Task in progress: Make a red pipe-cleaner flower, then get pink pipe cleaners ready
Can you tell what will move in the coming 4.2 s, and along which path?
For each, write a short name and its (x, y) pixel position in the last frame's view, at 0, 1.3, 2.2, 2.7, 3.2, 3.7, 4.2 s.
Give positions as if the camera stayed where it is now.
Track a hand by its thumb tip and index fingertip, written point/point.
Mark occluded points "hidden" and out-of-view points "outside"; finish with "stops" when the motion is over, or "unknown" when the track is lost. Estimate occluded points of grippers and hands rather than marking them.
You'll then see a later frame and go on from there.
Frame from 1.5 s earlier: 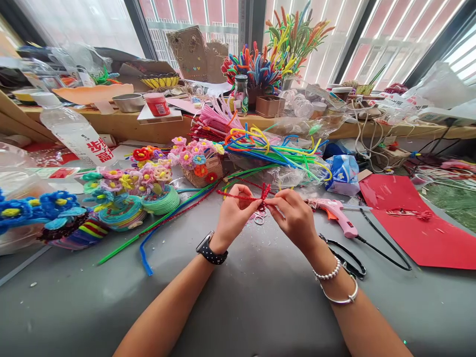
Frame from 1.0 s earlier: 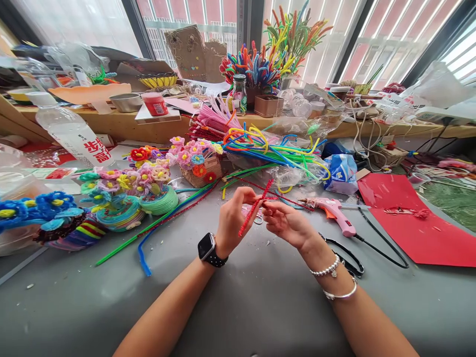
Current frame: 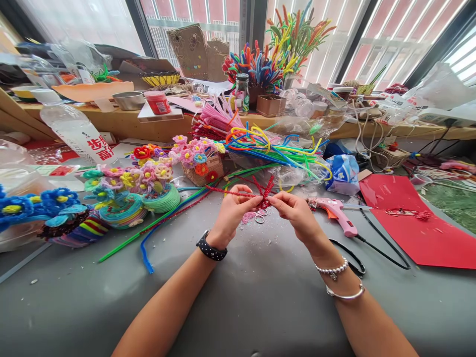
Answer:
left hand: (264, 198)/(250, 193) (263, 200)/(262, 194) (266, 202)/(264, 204) (259, 196)/(256, 191) (264, 199)/(264, 203) stops
right hand: (270, 200)/(273, 207) (274, 198)/(271, 195) (268, 204)/(266, 204) (273, 198)/(271, 196) (276, 196)/(275, 199) (276, 195)/(274, 194) (274, 202)/(268, 198)

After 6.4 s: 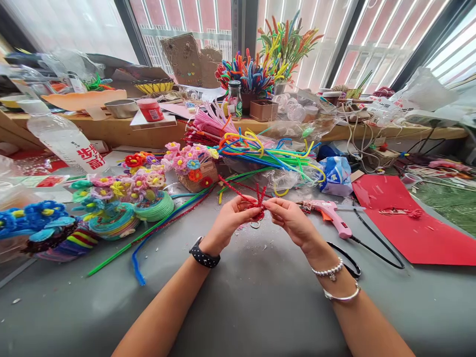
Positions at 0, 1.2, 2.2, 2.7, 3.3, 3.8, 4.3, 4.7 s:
left hand: (261, 209)/(258, 203) (259, 209)/(254, 205) (259, 210)/(255, 205) (257, 207)/(254, 205) (258, 206)/(253, 204) (254, 204)/(251, 202) (256, 206)/(248, 199) (259, 210)/(256, 205)
right hand: (266, 203)/(267, 211) (264, 208)/(264, 208) (264, 209)/(265, 213) (263, 207)/(261, 211) (262, 207)/(258, 205) (269, 208)/(260, 202) (262, 210)/(260, 210) (263, 208)/(267, 216)

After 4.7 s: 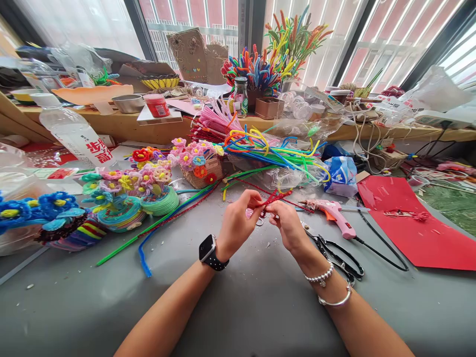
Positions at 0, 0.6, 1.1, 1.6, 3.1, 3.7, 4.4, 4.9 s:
left hand: (263, 207)/(261, 203) (261, 203)/(250, 196) (260, 202)/(248, 196) (262, 202)/(250, 197) (258, 199)/(247, 195) (258, 201)/(246, 194) (259, 201)/(242, 199) (259, 200)/(242, 198)
right hand: (267, 205)/(271, 213) (269, 206)/(264, 204) (267, 207)/(264, 208) (270, 202)/(268, 203) (264, 203)/(263, 207) (270, 206)/(264, 201) (265, 207)/(265, 212) (267, 203)/(267, 208)

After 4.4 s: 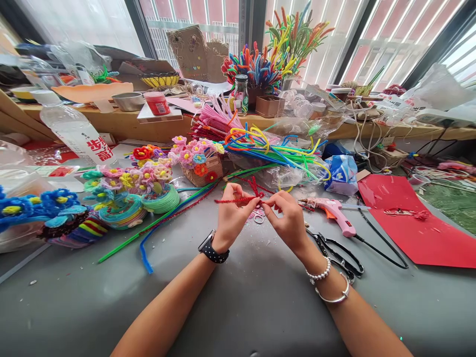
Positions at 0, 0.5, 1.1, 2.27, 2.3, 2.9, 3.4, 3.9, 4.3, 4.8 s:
left hand: (260, 199)/(243, 196) (260, 197)/(243, 195) (255, 194)/(243, 192) (252, 193)/(257, 192) (255, 196)/(260, 194) (263, 207)/(263, 205) (261, 201)/(263, 207) (264, 200)/(260, 208) (265, 201)/(262, 205) (267, 203)/(263, 209)
right hand: (266, 205)/(266, 210) (267, 201)/(267, 206) (264, 202)/(265, 196) (276, 203)/(269, 199) (274, 204)/(267, 201) (267, 209)/(263, 208) (271, 206)/(265, 204) (271, 205)/(266, 204) (269, 203)/(270, 206) (273, 202)/(277, 208)

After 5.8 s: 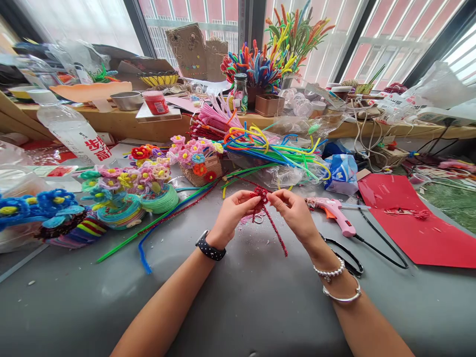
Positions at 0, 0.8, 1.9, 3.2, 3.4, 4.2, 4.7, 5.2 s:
red pipe-cleaner flower: (262, 196) (260, 199) (246, 189) (259, 195) (260, 195) (260, 199) stops
left hand: (261, 198)/(260, 197) (261, 199)/(256, 206) (249, 192)/(245, 194) (260, 202)/(258, 196) (260, 201)/(256, 195) (259, 204)/(260, 199) (259, 203)/(256, 205) (261, 201)/(257, 206)
right hand: (269, 198)/(269, 202) (269, 206)/(264, 203) (263, 210)/(281, 174) (266, 199)/(267, 205) (264, 198)/(266, 207) (267, 202)/(269, 211) (265, 202)/(266, 212) (263, 204)/(262, 211)

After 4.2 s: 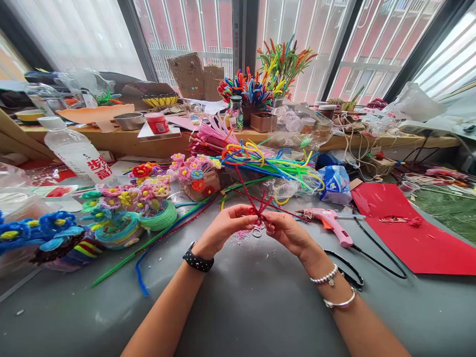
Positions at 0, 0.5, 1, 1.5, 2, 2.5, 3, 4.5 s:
left hand: (258, 219)/(258, 213) (257, 217)/(255, 219) (259, 215)/(256, 220) (256, 210)/(254, 213) (256, 211)/(254, 210) (257, 211)/(258, 211) (258, 211)/(257, 211) (265, 217)/(266, 220)
right hand: (265, 216)/(267, 225) (263, 215)/(265, 225) (262, 218)/(261, 225) (262, 211)/(258, 213) (262, 213)/(261, 218) (263, 215)/(262, 220) (267, 211)/(266, 218) (269, 209)/(271, 213)

